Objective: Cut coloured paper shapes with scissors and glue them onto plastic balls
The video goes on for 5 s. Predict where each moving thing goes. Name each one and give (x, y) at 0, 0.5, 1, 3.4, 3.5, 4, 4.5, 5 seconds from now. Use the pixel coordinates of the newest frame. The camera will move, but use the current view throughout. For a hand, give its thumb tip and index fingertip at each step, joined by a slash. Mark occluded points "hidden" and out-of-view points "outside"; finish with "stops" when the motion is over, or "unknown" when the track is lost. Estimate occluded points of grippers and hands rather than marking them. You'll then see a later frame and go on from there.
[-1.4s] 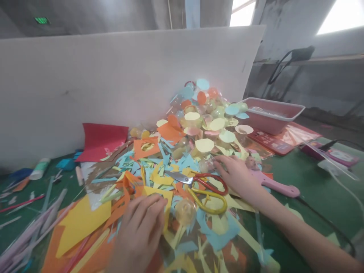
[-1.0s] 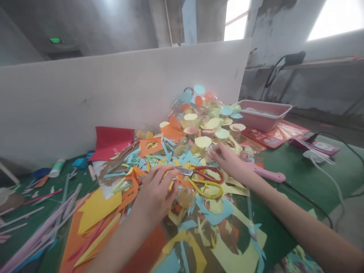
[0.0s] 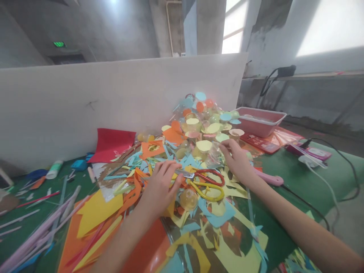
clear plastic ball shell with blue dots: (216, 153) (198, 168) (191, 175) (169, 169) stops
pink hot glue gun: (263, 177) (263, 177) (263, 177) (243, 176) (237, 183) (224, 188) stops
left hand: (180, 174)/(182, 169) (202, 180)/(193, 168) (198, 182)/(191, 166) (175, 172)/(169, 160) stops
right hand: (221, 146)/(221, 149) (206, 164)/(206, 167) (200, 183)/(191, 182) (240, 184)/(247, 197) (233, 194)/(248, 210) (219, 201)/(234, 215) (219, 198)/(231, 212) (219, 198)/(237, 211)

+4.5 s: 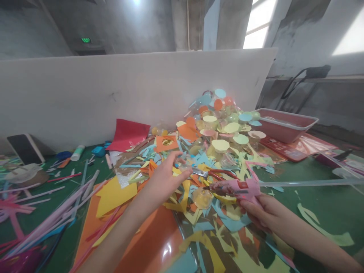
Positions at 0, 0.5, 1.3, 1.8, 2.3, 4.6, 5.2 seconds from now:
clear plastic ball shell with blue dots: (184, 162) (183, 162) (184, 162) (183, 163) (182, 163) (189, 168) (203, 188)
pink hot glue gun: (240, 189) (239, 188) (246, 193) (246, 193) (243, 196) hidden hidden
left hand: (190, 167)/(184, 155) (190, 167)/(184, 155) (191, 167)/(184, 156) (190, 167)/(184, 155) (189, 167)/(183, 155) (193, 174)/(189, 157) (207, 193)/(208, 171)
right hand: (237, 200)/(248, 216) (237, 200)/(255, 216) (242, 204)/(260, 227) (242, 202)/(259, 222) (243, 206)/(261, 227) unknown

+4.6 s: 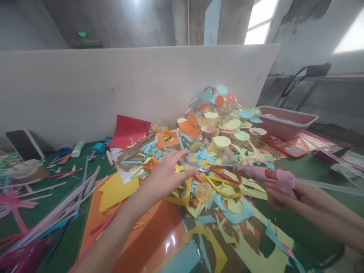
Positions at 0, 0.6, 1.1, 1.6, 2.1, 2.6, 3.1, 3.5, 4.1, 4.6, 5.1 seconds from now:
clear plastic ball shell with blue dots: (191, 163) (204, 182) (204, 185) (203, 183) (207, 183) (208, 184) (207, 183) (203, 185) (209, 186) (209, 189) (207, 190)
left hand: (196, 169)/(191, 152) (209, 187)/(210, 166) (210, 188)/(210, 169) (209, 195)/(205, 165) (210, 195)/(205, 187) (212, 198)/(205, 189) (211, 200)/(204, 189) (201, 195)/(203, 182) (203, 172)/(197, 187) (202, 175)/(195, 189) (200, 177)/(194, 191)

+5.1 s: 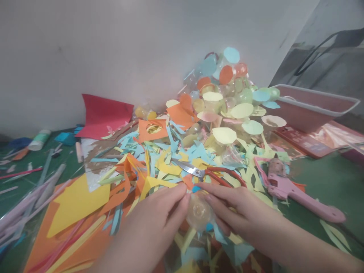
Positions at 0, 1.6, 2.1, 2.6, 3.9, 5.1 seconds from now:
clear plastic ball shell with blue dots: (199, 209) (193, 201) stops
yellow paper sheet: (77, 202) (76, 207) (64, 204) hidden (216, 246) (236, 262)
left hand: (189, 196)/(179, 215) (52, 252)/(47, 227) (65, 225)/(79, 217) unknown

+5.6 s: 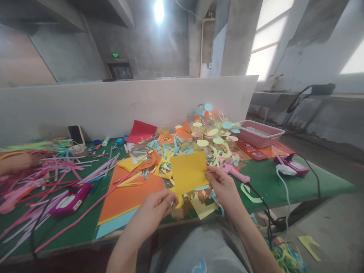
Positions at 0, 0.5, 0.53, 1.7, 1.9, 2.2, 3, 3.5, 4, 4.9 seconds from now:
yellow paper sheet: (189, 172) (230, 155) (223, 157) (188, 189) (189, 187) (188, 188) (191, 190) (191, 191) (184, 171) (198, 178)
left hand: (177, 192)/(176, 207) (110, 190)/(104, 180) (110, 190)/(104, 180) (183, 185)/(187, 186) (189, 188)/(189, 186) (188, 188)/(188, 188) (188, 190)/(186, 199) (184, 202)/(183, 210) (183, 187)/(180, 195) (196, 194)/(190, 202)
right hand: (207, 170)/(203, 171) (246, 160)/(247, 158) (238, 161)/(238, 158) (198, 178)/(196, 184) (197, 179)/(197, 185) (195, 181)/(196, 184) (196, 182)/(194, 184) (198, 180)/(197, 184) (214, 172)/(211, 169) (218, 164)/(206, 172)

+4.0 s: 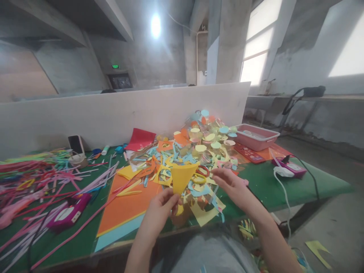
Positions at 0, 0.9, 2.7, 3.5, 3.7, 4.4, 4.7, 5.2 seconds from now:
yellow paper sheet: (183, 177) (197, 184) (186, 193) (188, 190) (187, 191) (189, 186) (190, 187) (196, 191)
left hand: (182, 194)/(180, 201) (195, 199)/(190, 208) (181, 190)/(180, 190) unknown
right hand: (212, 177)/(210, 174) (215, 169)/(205, 177) (196, 194)/(185, 194) (200, 192)/(193, 188) (195, 198)/(188, 196) (193, 185)/(195, 193) (194, 184)/(195, 187) (195, 182)/(197, 192)

